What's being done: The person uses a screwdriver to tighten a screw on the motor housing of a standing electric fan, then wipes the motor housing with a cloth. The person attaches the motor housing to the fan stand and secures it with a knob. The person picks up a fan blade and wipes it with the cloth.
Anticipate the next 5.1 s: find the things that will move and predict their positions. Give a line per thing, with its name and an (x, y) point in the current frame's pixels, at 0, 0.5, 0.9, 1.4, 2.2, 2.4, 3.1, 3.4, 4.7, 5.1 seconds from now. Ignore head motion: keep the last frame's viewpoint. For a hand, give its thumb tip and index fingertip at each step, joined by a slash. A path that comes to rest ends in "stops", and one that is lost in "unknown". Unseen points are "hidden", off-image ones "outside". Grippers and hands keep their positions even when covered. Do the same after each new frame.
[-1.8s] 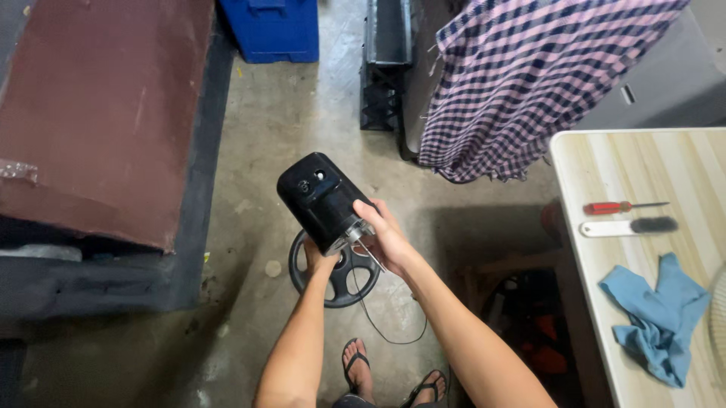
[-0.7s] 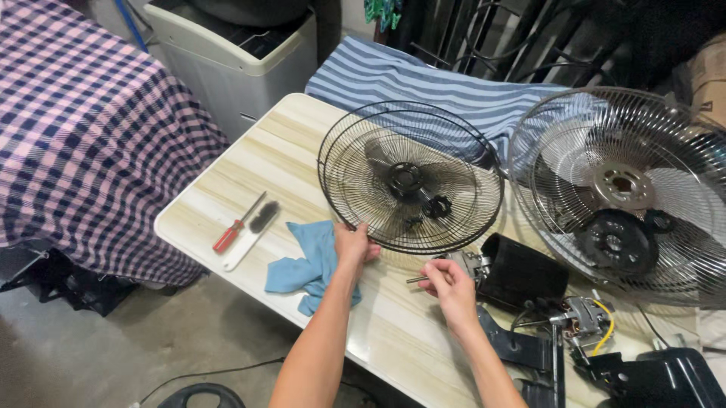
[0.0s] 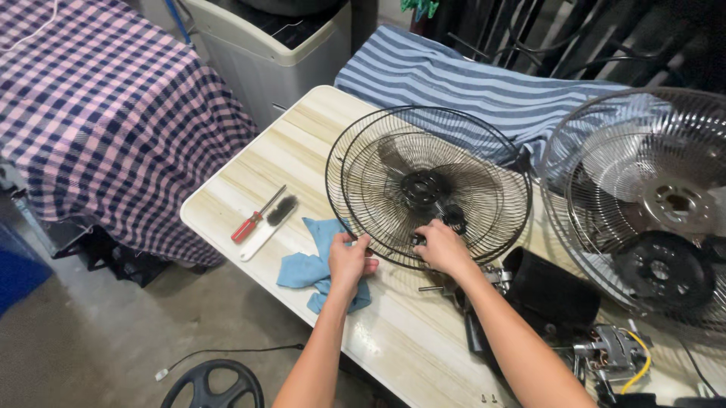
small round black knob: hidden (399, 233) (326, 237) (60, 368) hidden hidden hidden hidden outside outside
slim black pin knob: (417, 239) (407, 230) (334, 239) (92, 344) hidden hidden hidden hidden hidden hidden
left hand: (368, 232)/(358, 234) (403, 239)/(396, 225) (331, 251)/(318, 238) (46, 382)/(60, 366) outside outside outside outside outside outside
right hand: (417, 249)/(418, 231) (406, 241)/(411, 225) (339, 250)/(338, 235) (110, 333)/(98, 331) outside outside outside outside outside outside

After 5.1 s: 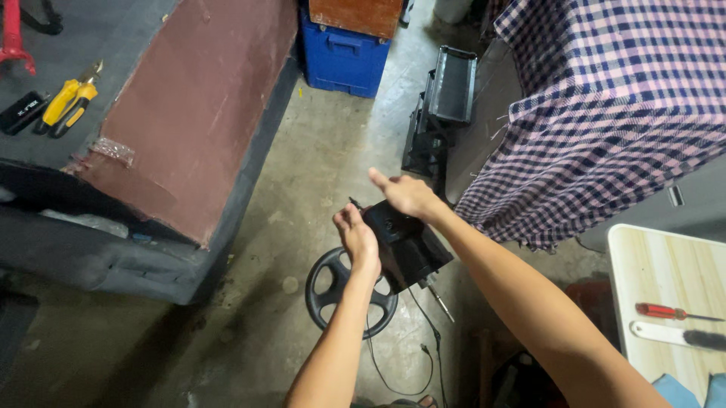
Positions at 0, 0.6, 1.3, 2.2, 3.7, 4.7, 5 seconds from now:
black fan motor housing on stand: (406, 244) (403, 246) (405, 239) (407, 239) (400, 232) (408, 227) (413, 226)
small round black knob: (355, 203) (356, 204) (355, 202) (357, 202) (365, 207) (382, 203) (391, 204)
left hand: (347, 206)/(353, 209) (348, 207)/(354, 208) (348, 207)/(355, 209) (350, 206)/(356, 208) (360, 209)/(363, 199) (378, 202)/(376, 190) (384, 205)/(386, 193)
right hand: (374, 173)/(393, 188) (372, 175)/(382, 193) (414, 199)/(414, 189) (422, 211)/(418, 198) (391, 225)/(402, 187) (395, 237)/(408, 183) (396, 236)/(409, 181)

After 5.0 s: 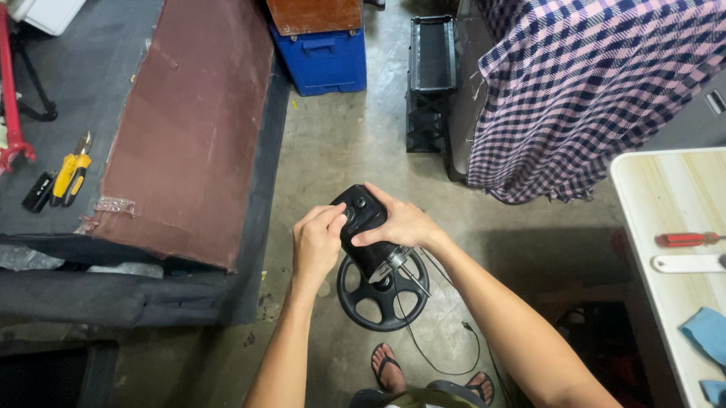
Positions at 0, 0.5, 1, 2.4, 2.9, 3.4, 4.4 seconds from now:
black fan motor housing on stand: (370, 232) (370, 232) (369, 233) (368, 232) (370, 237) (369, 237) (346, 241)
left hand: (341, 215)/(341, 202) (344, 220)/(349, 209) (347, 221)/(348, 210) (353, 217)/(340, 212) (352, 227)/(345, 221) (358, 213)/(340, 220) (571, 304)/(555, 301)
right hand: (358, 245)/(369, 183) (358, 247)/(369, 185) (358, 246)/(367, 185) (361, 244)/(369, 188) (365, 247)/(371, 192) (363, 248)/(373, 194) (644, 351)/(628, 341)

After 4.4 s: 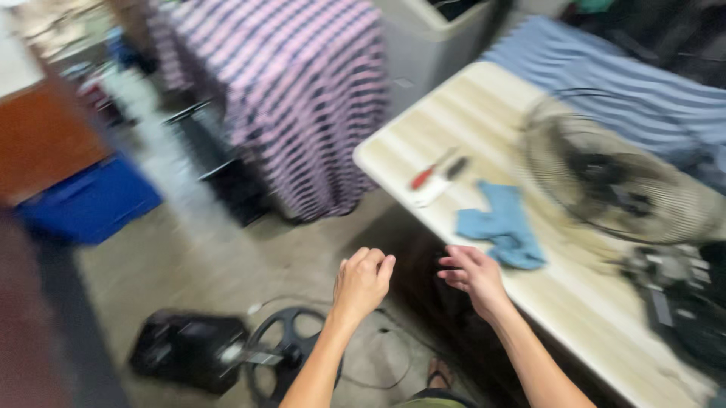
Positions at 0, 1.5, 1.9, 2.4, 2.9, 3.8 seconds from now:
round wire rear fan grille: (613, 170) (582, 142) (479, 141) (448, 154) (400, 191) outside
blue cloth: (503, 224) (503, 224) (503, 224) (495, 227) (468, 247) (355, 402)
black notched lock nut: (635, 204) (618, 188) (590, 227) (571, 266) stops
left hand: (390, 257)/(383, 263) (496, 226)/(480, 212) (419, 237)/(402, 224) (398, 255)/(379, 241) (349, 300)/(330, 286) outside/(341, 401)
right hand: (456, 250)/(449, 250) (592, 206)/(608, 172) (576, 238)/(586, 213) (512, 261)/(515, 221) (471, 247)/(478, 236) outside

